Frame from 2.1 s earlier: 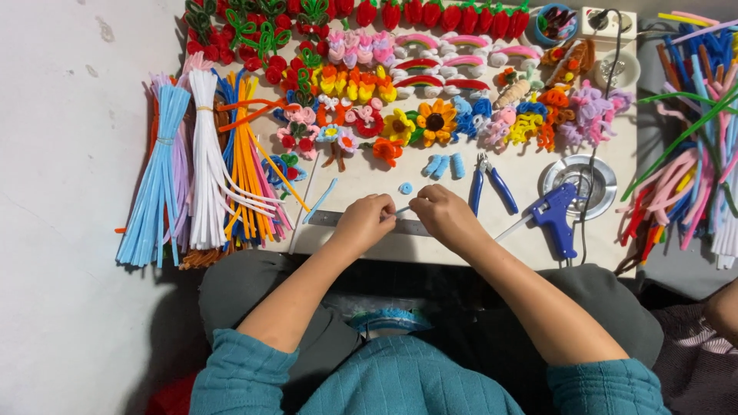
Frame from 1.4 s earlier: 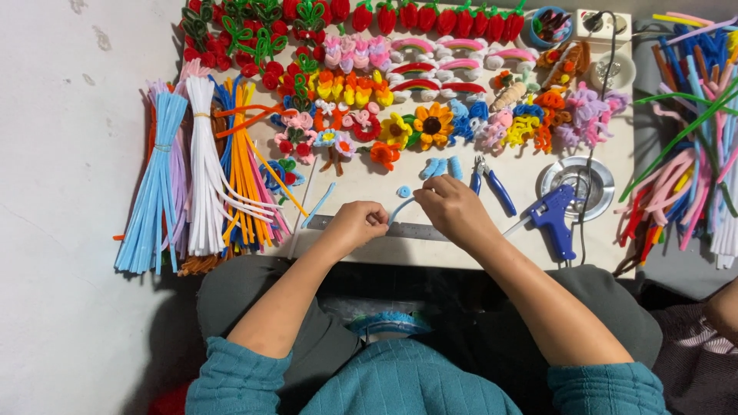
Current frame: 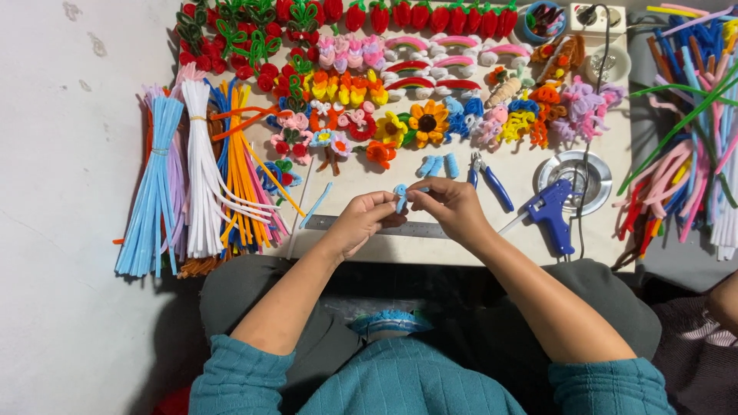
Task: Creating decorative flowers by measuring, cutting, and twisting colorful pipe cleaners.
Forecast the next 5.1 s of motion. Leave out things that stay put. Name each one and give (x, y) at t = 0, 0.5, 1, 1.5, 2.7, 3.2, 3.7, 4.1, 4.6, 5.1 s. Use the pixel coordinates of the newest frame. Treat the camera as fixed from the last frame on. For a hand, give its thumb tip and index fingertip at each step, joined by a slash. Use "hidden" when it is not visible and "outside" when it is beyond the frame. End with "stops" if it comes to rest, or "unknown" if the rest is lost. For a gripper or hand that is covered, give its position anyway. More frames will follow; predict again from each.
light blue pipe cleaner piece: (400, 202) (396, 207) (397, 207) (397, 193) (392, 213) (395, 211) (393, 217) (393, 216) (396, 198) (398, 205)
left hand: (401, 207)/(407, 205) (401, 212)/(396, 212) (411, 215)/(402, 216) (396, 192)/(396, 194) (400, 209)/(398, 209) (400, 218)/(394, 216) (400, 221)/(395, 217) (393, 219)/(393, 218) (399, 206)/(396, 205) (404, 219)/(399, 221)
right hand: (407, 194)/(403, 190) (404, 199)/(398, 195) (410, 194)/(411, 203) (402, 200)/(400, 197) (396, 215)/(393, 207) (401, 216)/(399, 209) (405, 220)/(399, 214) (397, 221)/(391, 214) (403, 209)/(401, 204) (403, 204)/(397, 195)

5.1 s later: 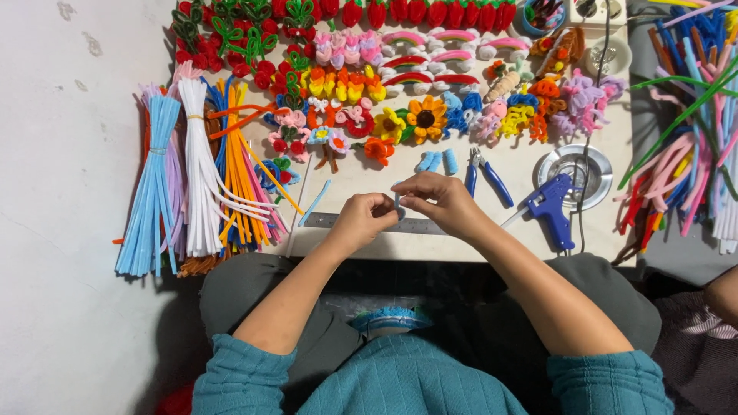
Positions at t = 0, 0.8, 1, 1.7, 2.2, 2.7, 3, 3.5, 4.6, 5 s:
light blue pipe cleaner piece: (397, 201) (395, 187) (399, 190) (394, 204) hidden hidden hidden (397, 204) (412, 182) (410, 183)
left hand: (402, 214)/(398, 216) (396, 187)/(398, 187) (398, 191)/(400, 192) (398, 203)/(399, 211) (394, 210)/(396, 216) (393, 209)/(394, 215) (393, 206)/(396, 209) (394, 203)/(397, 202) (351, 179)/(356, 168) (303, 183)/(298, 165)
right hand: (402, 200)/(395, 190) (398, 193)/(398, 185) (401, 195)/(399, 190) (399, 215)/(394, 203) (396, 220)/(393, 209) (395, 220)/(391, 210) (396, 213)/(392, 205) (400, 208)/(398, 200) (419, 186)/(416, 187) (427, 180)/(423, 179)

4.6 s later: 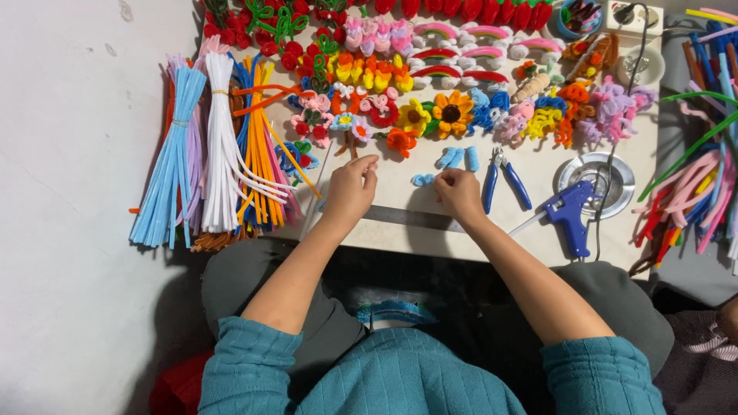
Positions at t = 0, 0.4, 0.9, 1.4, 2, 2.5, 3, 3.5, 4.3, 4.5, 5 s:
looped dark blue pipe cleaner: (291, 157) (291, 157) (291, 157) (283, 159) (318, 129) (350, 160) (369, 179) (289, 151) (282, 148) stops
bundle of white pipe cleaners: (223, 144) (223, 144) (216, 129) (211, 130) (214, 135) (211, 151) (209, 130) (196, 116) (189, 114) (191, 114) (198, 128)
bundle of orange and pink pipe cleaners: (261, 150) (261, 150) (252, 139) (246, 139) (251, 135) (249, 149) (235, 140) (213, 138) (203, 135) (211, 132) (226, 131)
left hand: (372, 170)/(378, 159) (323, 170)/(319, 152) (259, 183)/(258, 147) (253, 186)/(253, 148) (268, 169)/(264, 142) (329, 146)/(336, 147) (238, 180)/(235, 135) (211, 185)/(207, 134) (206, 169)/(202, 134) (230, 147)/(208, 131) (235, 157)/(213, 135)
right hand: (437, 183)/(434, 184) (446, 178)/(442, 176) (378, 173)/(373, 168) (299, 163)/(296, 160) (337, 123)/(337, 121) (374, 152)/(372, 154) (383, 171)/(384, 171) (302, 156)/(303, 157) (241, 171)/(243, 162) (243, 170)/(247, 176) (258, 194)/(262, 206)

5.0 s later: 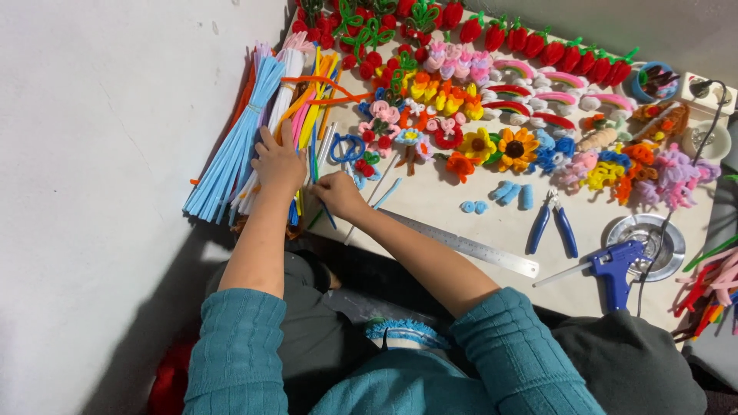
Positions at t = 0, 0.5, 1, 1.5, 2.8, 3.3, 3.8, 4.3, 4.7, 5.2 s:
long dark blue pipe cleaner: (319, 190) (389, 206) (451, 243) (460, 224) (493, 227) (491, 226) (501, 227) (476, 274) (459, 258) (450, 242)
bundle of white pipe cleaners: (277, 115) (281, 123) (281, 138) stops
bundle of orange and pink pipe cleaners: (301, 123) (309, 135) (313, 150) stops
left hand: (302, 149)/(286, 124) (320, 174)/(298, 130) (426, 256)/(437, 228) (455, 218)/(464, 217) (477, 244)/(485, 249) (476, 241)/(485, 250) (480, 243)/(482, 261) (491, 255)/(499, 246) (486, 242)/(491, 234) (476, 222)/(474, 216)
right hand: (312, 188)/(313, 201) (430, 252)/(428, 246) (506, 260)/(503, 255) (468, 235)/(465, 239) (524, 183)/(521, 195) (527, 185)/(526, 193) (530, 195)/(530, 189) (500, 226)/(503, 224) (500, 229)/(513, 206) (522, 242)/(570, 225)

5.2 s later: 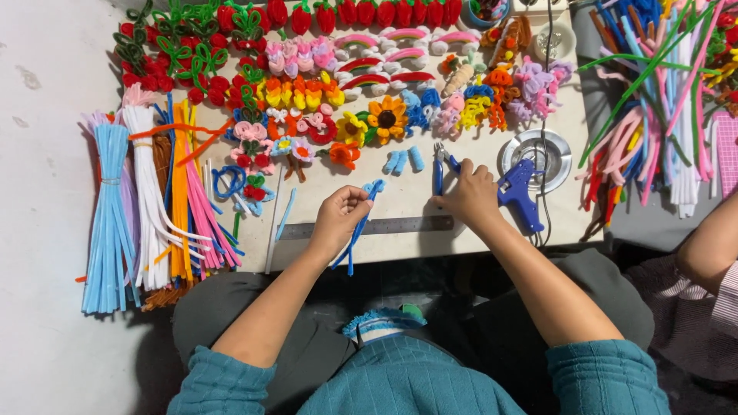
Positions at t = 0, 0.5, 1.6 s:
long dark blue pipe cleaner: (355, 231) (382, 232) (358, 197)
blue-handled cutting pliers: (445, 168) (426, 176) (387, 204)
left hand: (370, 202)/(368, 198) (390, 212)/(388, 204) (365, 193)/(364, 190)
right hand: (432, 200)/(467, 167) (403, 206)/(412, 186) (390, 220)/(377, 217)

